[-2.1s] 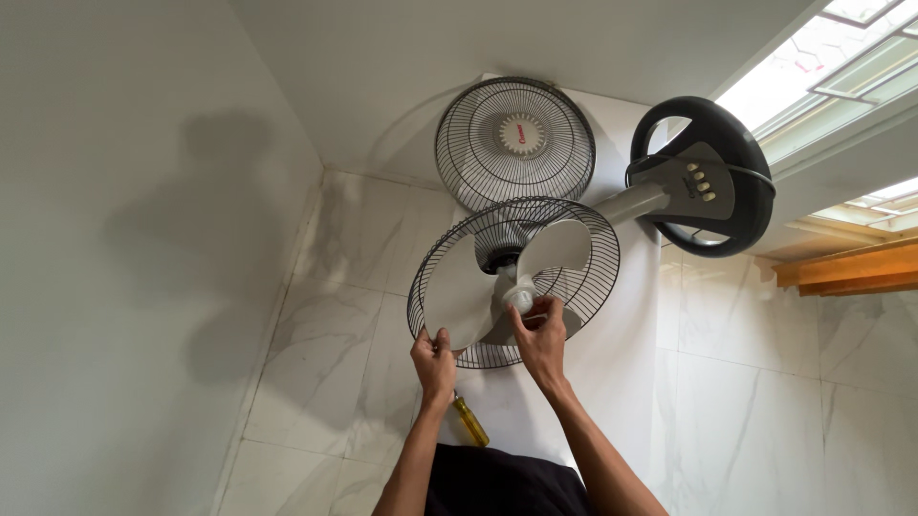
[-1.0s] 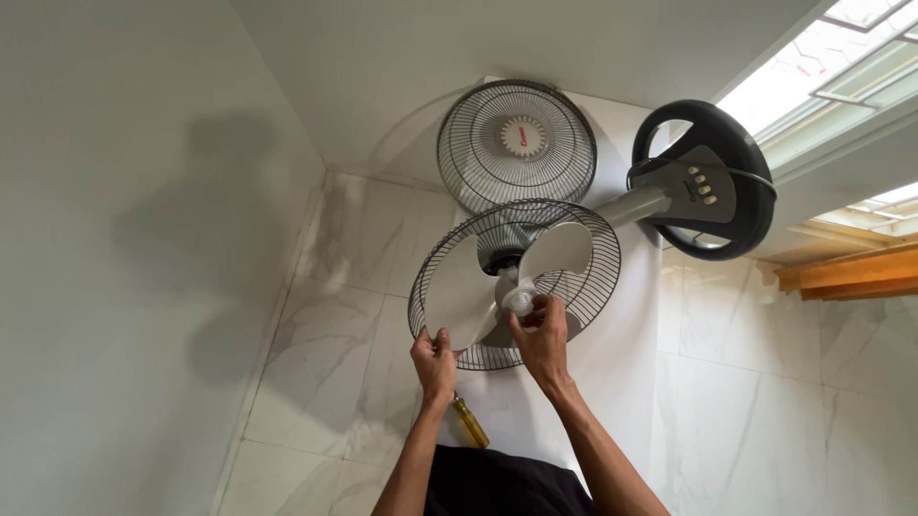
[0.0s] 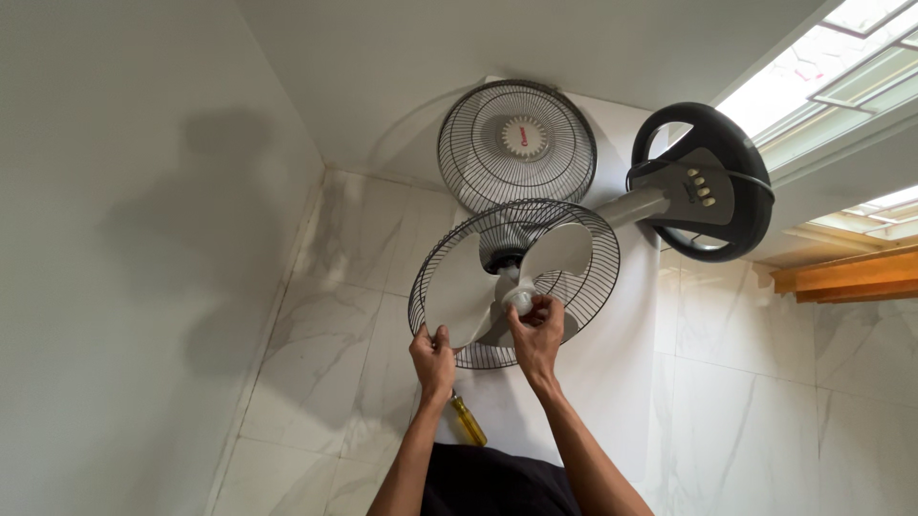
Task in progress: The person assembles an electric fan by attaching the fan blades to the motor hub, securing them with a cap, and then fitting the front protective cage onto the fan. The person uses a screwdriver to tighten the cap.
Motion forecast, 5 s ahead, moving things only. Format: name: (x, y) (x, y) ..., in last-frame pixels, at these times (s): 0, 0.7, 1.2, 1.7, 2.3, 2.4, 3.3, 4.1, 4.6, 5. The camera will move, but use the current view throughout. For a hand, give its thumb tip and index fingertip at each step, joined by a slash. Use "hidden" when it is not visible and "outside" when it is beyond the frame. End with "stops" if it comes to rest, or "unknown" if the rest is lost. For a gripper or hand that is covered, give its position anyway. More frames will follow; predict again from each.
right hand: (510, 305)/(533, 299) (508, 307)/(530, 301) (508, 307)/(527, 296) (506, 308)/(522, 299) (508, 309)/(523, 299) (509, 311)/(524, 299) (523, 321)/(527, 297) stops

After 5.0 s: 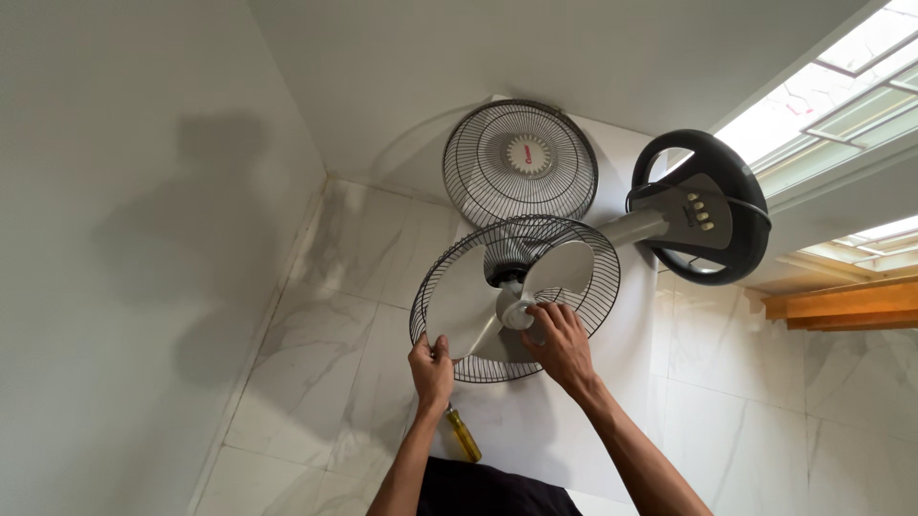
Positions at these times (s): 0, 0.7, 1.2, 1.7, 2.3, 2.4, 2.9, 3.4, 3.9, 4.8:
left hand: (444, 336)/(447, 342) (446, 335)/(448, 345) (440, 339)/(439, 335) (416, 326)/(401, 305) (412, 329)/(410, 309) stops
right hand: (524, 334)/(530, 308) (523, 330)/(528, 306) (531, 332)/(546, 299) (554, 314)/(554, 307) (553, 302)/(537, 286) (548, 299)/(530, 283) (562, 315)/(554, 302) (528, 345)/(529, 336) (488, 337)/(484, 346) (554, 302)/(554, 294)

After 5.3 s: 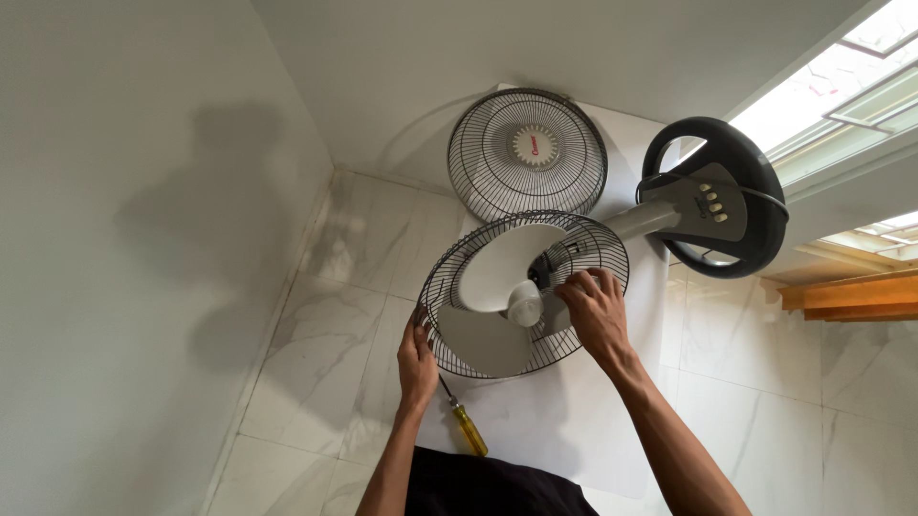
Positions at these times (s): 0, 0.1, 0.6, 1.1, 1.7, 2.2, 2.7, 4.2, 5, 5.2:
left hand: (419, 328)/(422, 309) (418, 329)/(421, 311) (421, 329)/(423, 309) (421, 324)/(425, 304) (425, 331)/(412, 313) (456, 390)/(430, 366) (485, 481)/(449, 450) (307, 373)/(282, 334) (355, 241)/(349, 223) (377, 204)/(377, 202)
right hand: (566, 298)/(557, 287) (566, 300)/(561, 293) (555, 326)/(557, 322) (523, 333)/(530, 334) (536, 345)/(557, 326) (547, 388)/(572, 353) (549, 468)/(566, 421) (359, 347)/(384, 293) (387, 232)/(431, 209) (400, 207)/(447, 193)

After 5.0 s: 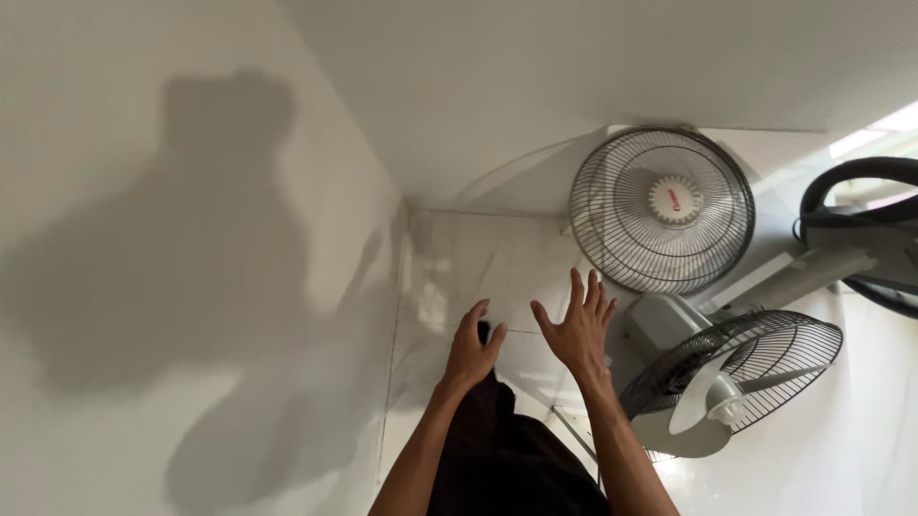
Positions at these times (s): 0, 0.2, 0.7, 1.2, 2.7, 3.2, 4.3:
front wire fan cage with red logo: (667, 205) (667, 205) (667, 205) (639, 194) (442, 359) outside outside
left hand: (504, 326)/(485, 300) (514, 276)/(503, 264) (530, 216)/(528, 218) (535, 207)/(542, 217) (329, 354)/(346, 368) (282, 470)/(301, 484) outside
right hand: (533, 307)/(576, 271) (543, 276)/(592, 249) (574, 233)/(625, 217) (574, 230)/(627, 217) (580, 307)/(604, 279) (534, 403)/(543, 362) outside

